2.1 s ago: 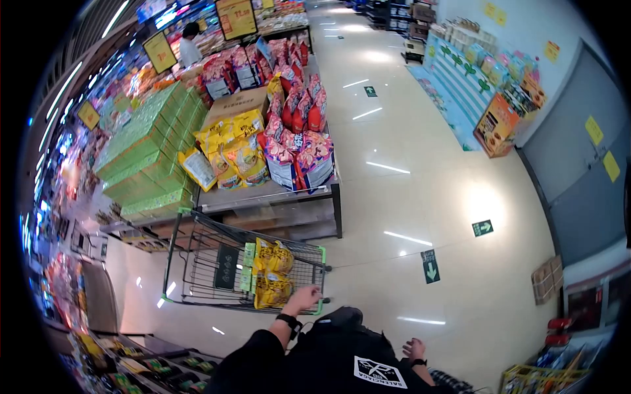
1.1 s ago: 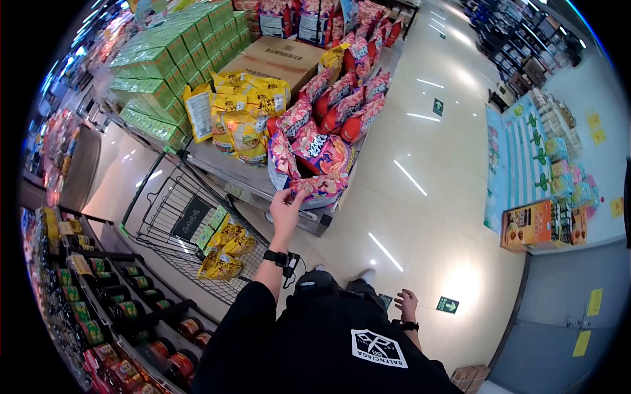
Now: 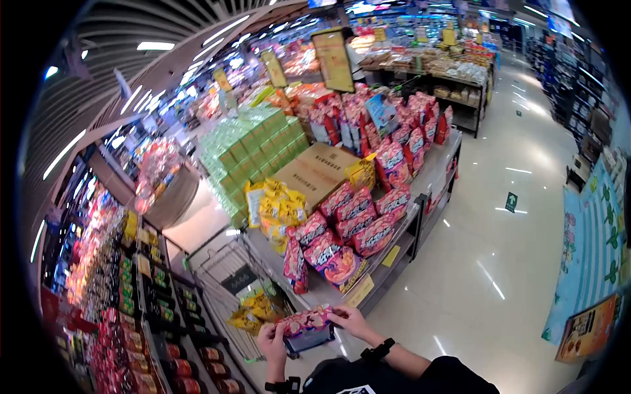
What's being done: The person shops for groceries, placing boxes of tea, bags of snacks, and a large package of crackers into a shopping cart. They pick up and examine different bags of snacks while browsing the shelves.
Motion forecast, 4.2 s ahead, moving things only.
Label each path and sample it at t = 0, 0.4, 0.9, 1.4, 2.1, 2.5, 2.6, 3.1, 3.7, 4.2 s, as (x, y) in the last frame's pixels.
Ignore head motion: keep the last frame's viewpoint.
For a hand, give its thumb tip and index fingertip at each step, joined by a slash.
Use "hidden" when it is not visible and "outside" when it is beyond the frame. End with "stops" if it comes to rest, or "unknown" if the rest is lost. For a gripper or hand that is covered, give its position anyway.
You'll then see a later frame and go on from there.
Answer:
pink snack bag: (307, 328) (292, 342) (258, 357) (248, 341) (256, 336) stops
pink snack bag: (295, 266) (295, 266) (295, 266) (295, 266) (295, 266) (295, 266) (295, 266) (295, 266) (294, 271) (246, 307)
left hand: (281, 324)/(281, 325) (264, 346)/(265, 345) (232, 357)/(233, 355) outside outside outside outside outside outside (264, 381)/(249, 379)
right hand: (329, 313)/(328, 310) (298, 326)/(302, 317) (249, 351)/(252, 350) (237, 338)/(238, 336) (252, 338)/(245, 330) (288, 348)/(287, 332) (307, 350)/(309, 335) (311, 304)/(318, 291) (277, 272)/(279, 267) (234, 318)/(236, 316)

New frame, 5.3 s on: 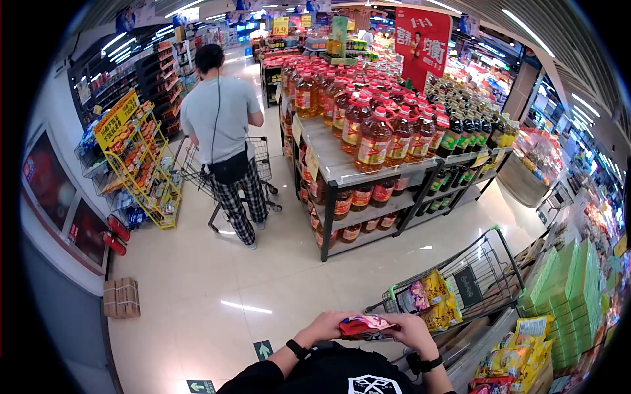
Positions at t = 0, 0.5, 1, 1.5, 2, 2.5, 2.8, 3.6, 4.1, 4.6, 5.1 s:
pink snack bag: (368, 326) (393, 314) (411, 317) (411, 324) (406, 327) (405, 333) (382, 353) stops
left hand: (351, 329)/(361, 311) (358, 318)/(362, 305) (352, 307)/(349, 298) (369, 307)/(363, 299) (369, 308)/(359, 302) (372, 296)/(363, 290) (362, 288)/(356, 282) (281, 280)/(282, 275) (245, 298)/(247, 291) (212, 290)/(218, 285) (198, 290)/(203, 289)
right hand: (388, 329)/(383, 315) (412, 311)/(412, 307) (433, 313)/(433, 316) (429, 321)/(428, 323) (425, 320)/(426, 321) (401, 331)/(400, 333) (390, 337)/(392, 337) (369, 341)/(380, 340) (309, 372)/(311, 371) (271, 378)/(277, 378) (224, 392)/(229, 393)

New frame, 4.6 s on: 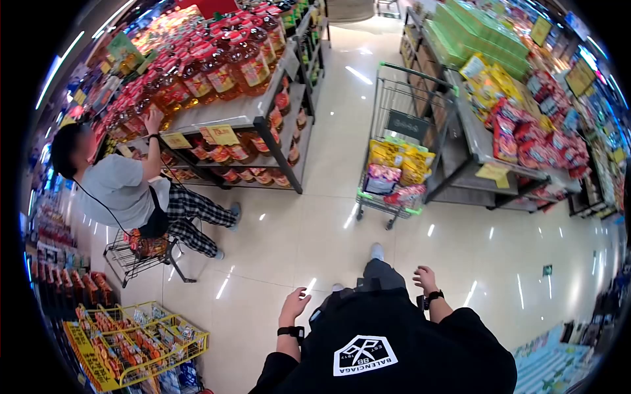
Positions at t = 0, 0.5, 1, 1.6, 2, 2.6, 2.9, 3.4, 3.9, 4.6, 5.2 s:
wire shopping cart with green trim: (402, 143) (402, 143) (402, 143) (405, 157) (405, 162) (399, 156) (403, 163) (407, 178) (405, 195) stops
left hand: (311, 294)/(305, 287) (301, 316)/(299, 311) (298, 331)/(298, 328) (311, 322)/(309, 319) (337, 324)/(330, 324) (354, 360)/(348, 359) (352, 367)/(346, 366) (379, 371)/(377, 368) (379, 350)/(375, 346) (441, 293)/(436, 290) (445, 268)/(440, 267)
right hand: (418, 269)/(417, 265) (420, 323)/(421, 320) (411, 289)/(412, 285) (397, 225)/(399, 217) (401, 246)/(404, 235) (410, 250)/(409, 247) (419, 254)/(421, 253) (451, 284)/(451, 286) (470, 280)/(466, 279) (520, 289)/(517, 290) (516, 274)/(515, 266)

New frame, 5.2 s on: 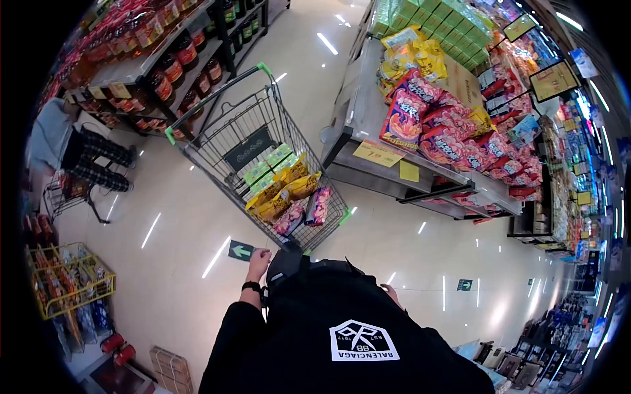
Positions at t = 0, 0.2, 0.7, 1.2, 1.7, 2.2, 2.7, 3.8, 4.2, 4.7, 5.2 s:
wire shopping cart with green trim: (264, 167) (264, 167) (264, 167) (264, 167) (264, 167) (264, 167) (264, 167) (264, 167) (274, 168) (291, 191) (307, 222)
pink snack bag: (444, 149) (444, 149) (444, 149) (445, 148) (449, 151) (368, 196) (322, 221) (322, 227) (401, 276) stops
left hand: (270, 251)/(269, 249) (268, 254)/(269, 253) (269, 271)/(267, 269) (328, 250)/(323, 247) (363, 232)/(355, 226) (361, 249)/(349, 241) (336, 292)/(322, 289) (273, 298)/(266, 292) (291, 321)/(282, 315) (310, 358)/(303, 354) (298, 364)/(290, 356)
right hand: (379, 287)/(383, 278) (390, 277)/(392, 272) (455, 157)/(464, 148) (459, 141)/(461, 142) (471, 147)/(472, 147) (395, 188)/(397, 185) (333, 228)/(331, 224) (312, 252)/(312, 246) (317, 253)/(318, 247) (351, 274)/(352, 265) (387, 320)/(384, 318)

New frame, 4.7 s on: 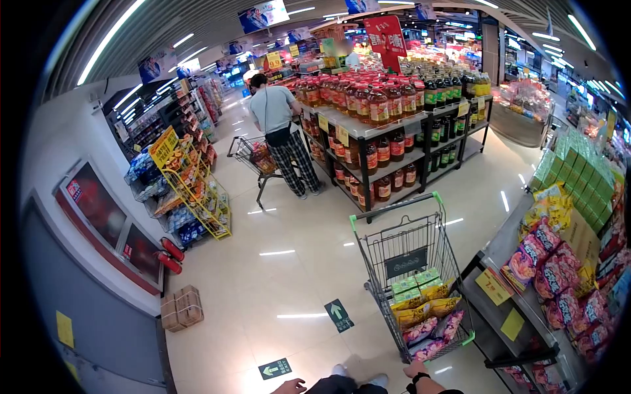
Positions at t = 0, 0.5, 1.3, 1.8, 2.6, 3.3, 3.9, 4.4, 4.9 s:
wire shopping cart with green trim: (414, 286) (408, 311) (403, 343) (403, 343) (403, 360) (392, 358) stops
pink snack bag: hidden hidden (592, 333) (592, 333) (592, 333) (592, 333) (584, 337) (572, 365) outside
left hand: (306, 389)/(305, 383) (292, 383)/(294, 375) outside outside outside outside outside outside outside
right hand: (405, 368)/(412, 365) outside outside outside outside unknown

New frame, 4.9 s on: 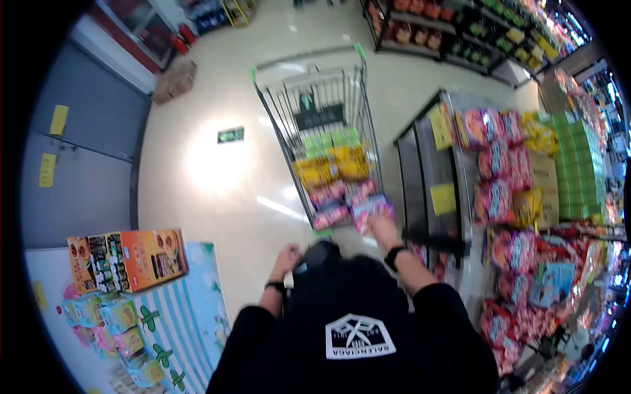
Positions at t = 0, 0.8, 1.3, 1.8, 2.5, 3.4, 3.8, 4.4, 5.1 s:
pink snack bag: (373, 213) (361, 207) (376, 212) (373, 210) (391, 198) (403, 207) (399, 205) (388, 200) (372, 198)
left hand: (300, 251)/(296, 245) (315, 235)/(312, 233) (360, 223)/(355, 219) (338, 222)/(330, 219) (337, 226)/(334, 225) (367, 217)/(359, 214) (362, 204)/(357, 200) stops
right hand: (370, 225)/(367, 224) (371, 201)/(367, 194) (397, 217)/(395, 214) (391, 205)/(389, 203) (408, 198)/(406, 193) (415, 214)/(414, 212) (409, 212)/(408, 206) (396, 203)/(394, 200) (377, 197)/(376, 196)

